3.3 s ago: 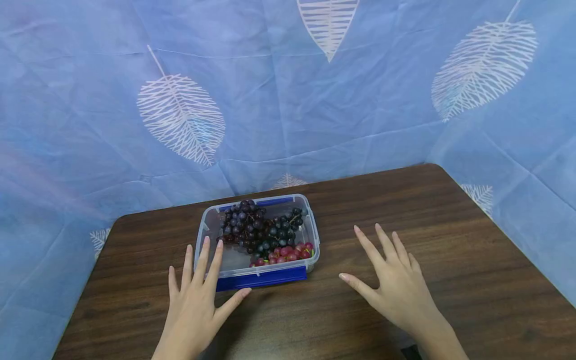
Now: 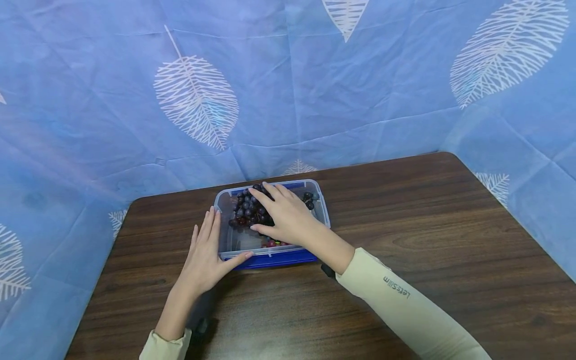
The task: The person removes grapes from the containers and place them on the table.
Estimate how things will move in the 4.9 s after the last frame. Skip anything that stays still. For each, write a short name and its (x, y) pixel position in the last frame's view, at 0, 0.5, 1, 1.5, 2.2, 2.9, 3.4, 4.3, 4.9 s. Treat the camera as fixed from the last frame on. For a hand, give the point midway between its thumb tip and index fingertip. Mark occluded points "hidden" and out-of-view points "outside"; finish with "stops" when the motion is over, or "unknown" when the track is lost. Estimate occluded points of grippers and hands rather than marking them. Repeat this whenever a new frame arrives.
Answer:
purple grape bunch: (249, 205) (249, 205) (249, 205) (248, 205) (251, 205) (261, 205) (280, 187) (308, 173) (327, 169)
right hand: (257, 208) (246, 203) (247, 200) (255, 205) (260, 203) (266, 202) (282, 183) (315, 170) (336, 167)

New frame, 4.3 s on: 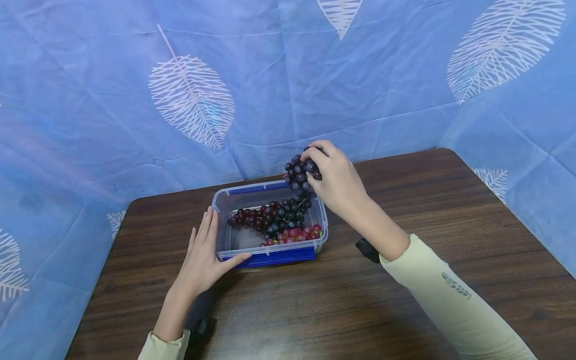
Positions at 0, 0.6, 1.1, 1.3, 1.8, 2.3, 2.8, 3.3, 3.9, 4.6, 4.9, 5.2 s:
purple grape bunch: (303, 171) (323, 167) (338, 171) (341, 173) (346, 181) (348, 189) (352, 192) (352, 195) stops
right hand: (311, 168) (333, 165) (347, 168) (351, 170) (356, 177) (359, 186) (364, 196) (364, 202) (363, 207) (356, 208) (348, 206) (337, 205)

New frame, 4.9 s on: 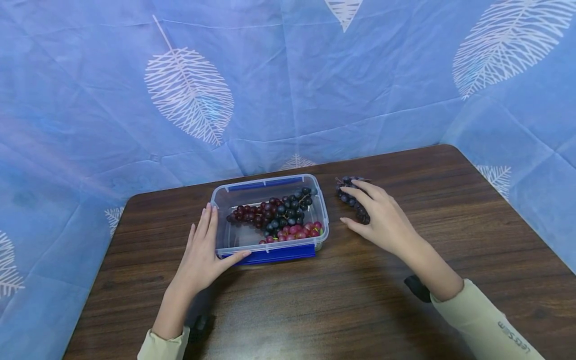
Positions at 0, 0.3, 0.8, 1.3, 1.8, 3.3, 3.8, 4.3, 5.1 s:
black grape bunch: (290, 210) (290, 210) (290, 210) (290, 210) (290, 210) (282, 216) (282, 214) (282, 210) (288, 194)
right hand: (349, 203) (338, 203) (315, 200) (296, 202) (285, 208) (287, 220) (285, 217) (285, 214) (290, 195)

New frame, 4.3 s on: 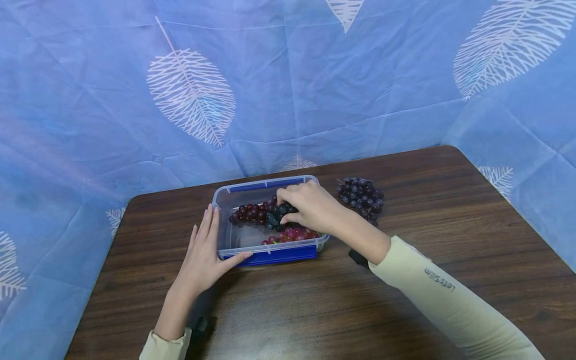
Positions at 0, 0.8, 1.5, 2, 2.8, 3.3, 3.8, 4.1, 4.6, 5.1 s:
black grape bunch: (284, 211) (289, 195) (304, 184) (320, 179) (349, 169) (369, 165) (383, 161) (392, 160) (401, 162) (405, 167)
right hand: (287, 215) (291, 196) (308, 185) (325, 179) (354, 169) (371, 165) (387, 160) (398, 158) (409, 159) (414, 164)

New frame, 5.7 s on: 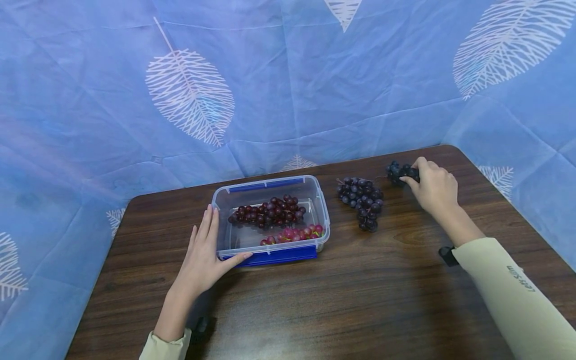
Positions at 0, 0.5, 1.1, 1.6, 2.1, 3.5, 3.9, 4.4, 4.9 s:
black grape bunch: (407, 173) (412, 177) (420, 189) (423, 188) (425, 194) stops
right hand: (416, 174) (421, 181) (430, 183) (434, 183) (422, 182) (338, 184) (315, 189) (296, 196) (281, 202)

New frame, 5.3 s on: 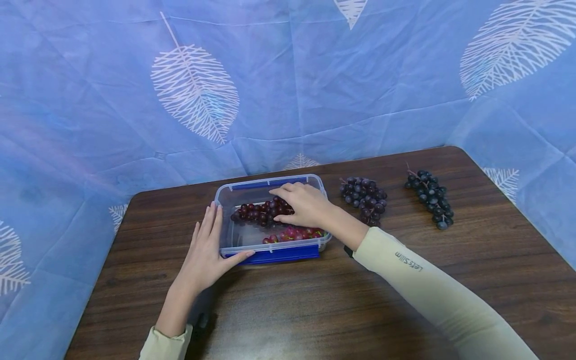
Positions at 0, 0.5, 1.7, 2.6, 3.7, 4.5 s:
dark red grape bunch: (266, 212) (266, 212) (265, 212) (270, 211) (280, 195) (306, 188)
right hand: (278, 205) (271, 210) (274, 213) (276, 210) (288, 192) (320, 185)

